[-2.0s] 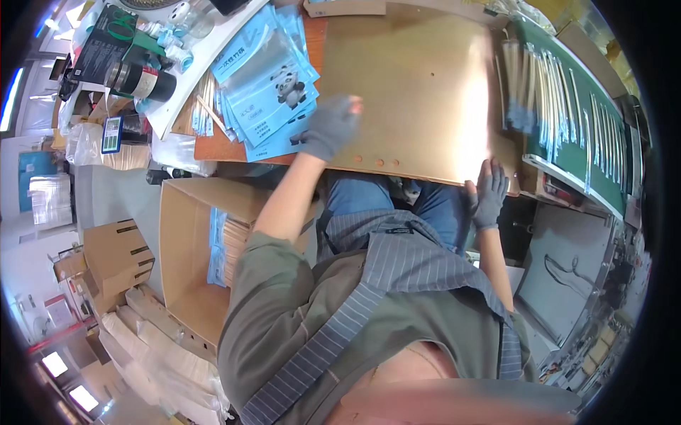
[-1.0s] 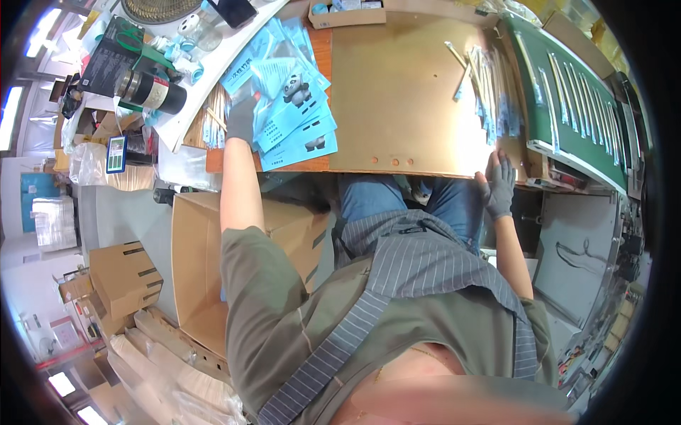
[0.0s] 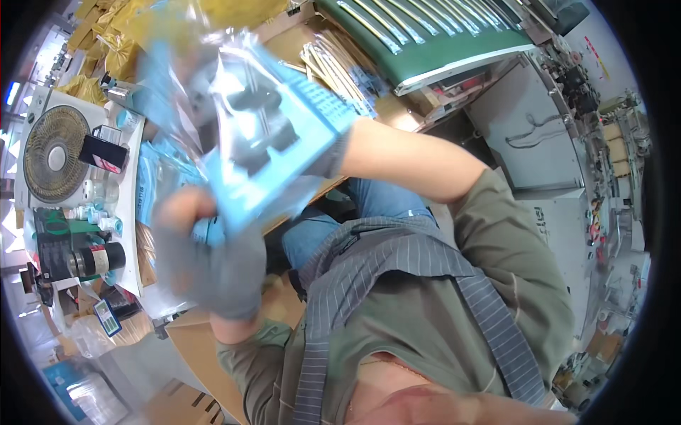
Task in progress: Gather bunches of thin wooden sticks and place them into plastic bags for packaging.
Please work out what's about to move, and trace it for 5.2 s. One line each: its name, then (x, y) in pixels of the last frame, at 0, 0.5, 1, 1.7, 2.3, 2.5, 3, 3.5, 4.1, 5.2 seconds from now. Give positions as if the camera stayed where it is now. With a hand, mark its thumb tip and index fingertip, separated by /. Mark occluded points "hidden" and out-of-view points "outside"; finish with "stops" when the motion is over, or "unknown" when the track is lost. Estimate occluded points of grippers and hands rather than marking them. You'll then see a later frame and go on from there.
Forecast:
blue panda-print plastic bag: (239, 117) (209, 100) (238, 144) stops
bunch of wrapped wooden sticks: (340, 72) (340, 72) (338, 78) (314, 88) (313, 88) (314, 87) (311, 87) (309, 89) (309, 86) (316, 81)
left hand: (251, 192)/(231, 193) (233, 172)/(227, 169) (313, 128)/(292, 115) (306, 99)/(272, 91) (304, 102)/(270, 95) (305, 101)/(269, 93) (304, 99)/(267, 92) (302, 101)/(265, 94) (303, 104)/(266, 95) (310, 91)/(283, 93)
right hand: (259, 177)/(245, 149) (233, 166)/(225, 149) (328, 73)/(348, 60) (350, 147)/(355, 126) (348, 147)/(353, 126) (349, 148)/(355, 125) (349, 147)/(355, 125) (346, 150)/(352, 126) (350, 151)/(351, 131) (323, 62)/(341, 37)

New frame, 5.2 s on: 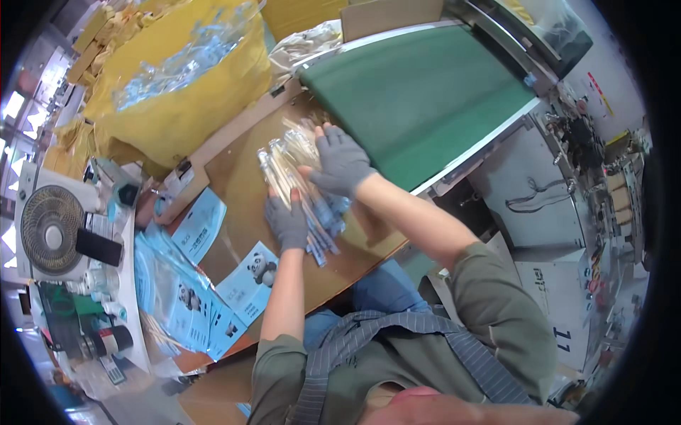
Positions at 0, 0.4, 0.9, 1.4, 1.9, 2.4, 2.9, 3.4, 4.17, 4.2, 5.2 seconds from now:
blue panda-print plastic bag: (226, 255) (226, 255) (226, 255) (226, 255) (226, 255) (234, 268) (243, 269) (291, 335) (256, 284) (259, 284) outside
bunch of wrapped wooden sticks: (303, 186) (303, 200) (285, 196) (279, 217) (344, 325) (337, 337) (335, 333) (330, 341) (265, 292) (273, 290) outside
left hand: (299, 191)/(272, 187) (279, 170)/(287, 169) (276, 175)/(273, 170) (307, 244)/(286, 206) (290, 304)/(275, 289) (270, 280)/(266, 283) (274, 291)/(265, 279) (331, 357)/(324, 340) (206, 310)/(205, 306) (209, 311)/(209, 310) outside
right hand: (309, 163)/(329, 126) (276, 183)/(302, 168) (269, 182)/(279, 167) (275, 252)/(267, 190) (312, 290)/(296, 280) (295, 317)/(269, 287) (288, 313)/(275, 299) (352, 337)/(341, 329) (268, 227)/(264, 223) (272, 222)/(268, 219) (246, 423)/(211, 410)

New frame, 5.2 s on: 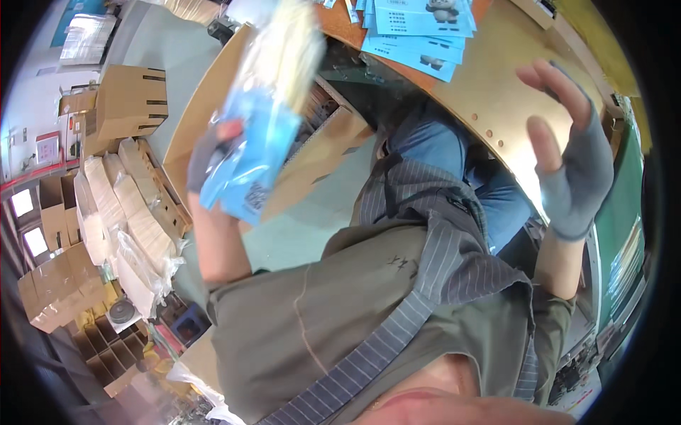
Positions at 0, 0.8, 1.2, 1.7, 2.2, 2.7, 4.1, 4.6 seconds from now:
left hand: (236, 119)/(254, 104) (367, 9)/(372, 15) (507, 71)/(498, 42) (518, 67)/(511, 42) (513, 58)/(506, 33) (523, 59)/(512, 28) (530, 81)/(521, 51) (525, 73)/(516, 44)
right hand: (534, 133)/(538, 71) (503, 156)/(522, 144) (489, 148)/(510, 132) (490, 149)/(514, 132) (494, 150)/(519, 129) (501, 168)/(528, 144) (507, 184)/(534, 161) (515, 183)/(539, 162)

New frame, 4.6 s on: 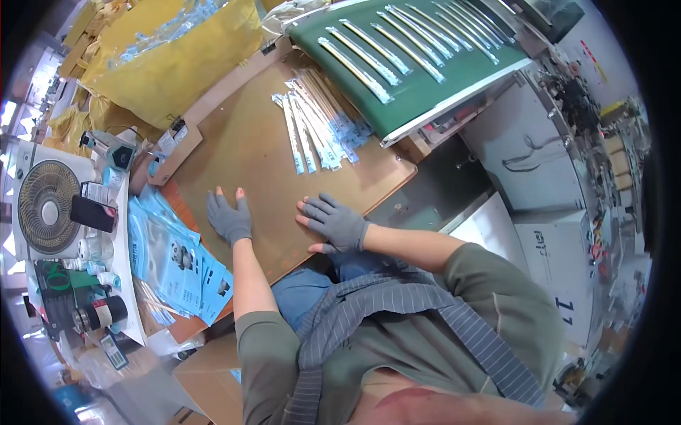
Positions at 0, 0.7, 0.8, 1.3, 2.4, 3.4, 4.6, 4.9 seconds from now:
bunch of wrapped wooden sticks: (317, 122) (277, 133) (276, 136) (286, 144) (286, 144) (286, 144) (295, 134) (281, 159)
left hand: (238, 191)/(216, 189) (292, 141)/(262, 142) (286, 141)/(261, 142) (257, 178)/(248, 173) (254, 174)/(245, 170) (260, 177)/(251, 172) (268, 132)/(256, 138) (247, 131)/(260, 134)
right hand: (314, 248)/(302, 215) (304, 178)/(298, 145) (306, 176)/(303, 144) (343, 199)/(347, 176) (338, 199)/(345, 174) (417, 127)/(425, 112) (289, 104)/(314, 79) (259, 147)/(281, 128)

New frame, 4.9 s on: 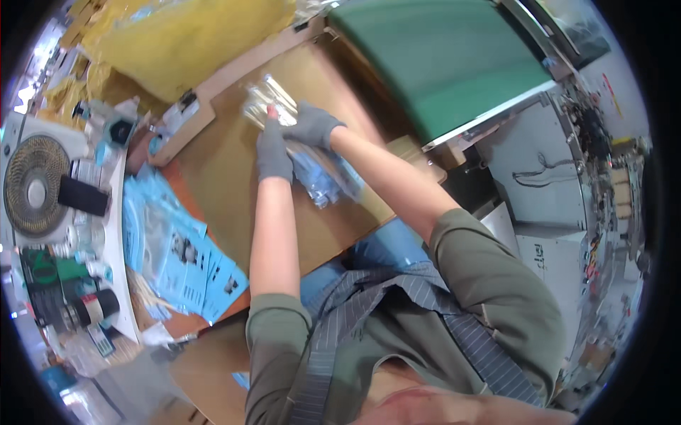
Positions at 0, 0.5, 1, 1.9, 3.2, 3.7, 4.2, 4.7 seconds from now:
blue panda-print plastic bag: (167, 251) (167, 251) (167, 251) (165, 250) (295, 250) (300, 223) (282, 231) outside
bunch of wrapped wooden sticks: (300, 147) (233, 164) (351, 275) (347, 293) (356, 284) (297, 223) (294, 254) (208, 396)
left hand: (268, 110)/(279, 116) (267, 188)/(247, 154) (330, 270)/(336, 240) (198, 273)/(189, 266) (338, 298)/(333, 291) (252, 224)/(240, 219) (216, 229)/(239, 218) outside/(211, 415)
right hand: (280, 131)/(304, 112) (252, 180)/(235, 114) (297, 266)/(280, 253) (304, 258)/(302, 260) (347, 265)/(326, 259) (359, 170)/(356, 164) (303, 172)/(297, 163) (267, 380)/(203, 374)

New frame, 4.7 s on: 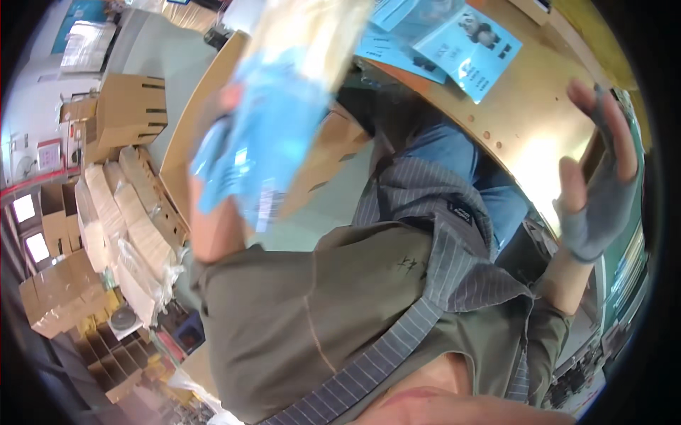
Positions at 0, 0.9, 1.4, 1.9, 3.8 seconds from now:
blue panda-print plastic bag: (447, 32) (447, 32) (433, 27) (418, 27) (613, 165)
left hand: (224, 130)/(265, 92) (425, 68)/(425, 56) (465, 81)/(454, 73) (439, 81)/(441, 51) (586, 233)/(604, 236)
right hand: (554, 148)/(578, 77) (508, 157)/(519, 141) (507, 169)/(519, 156) (508, 169)/(519, 157) (600, 144)/(605, 116)

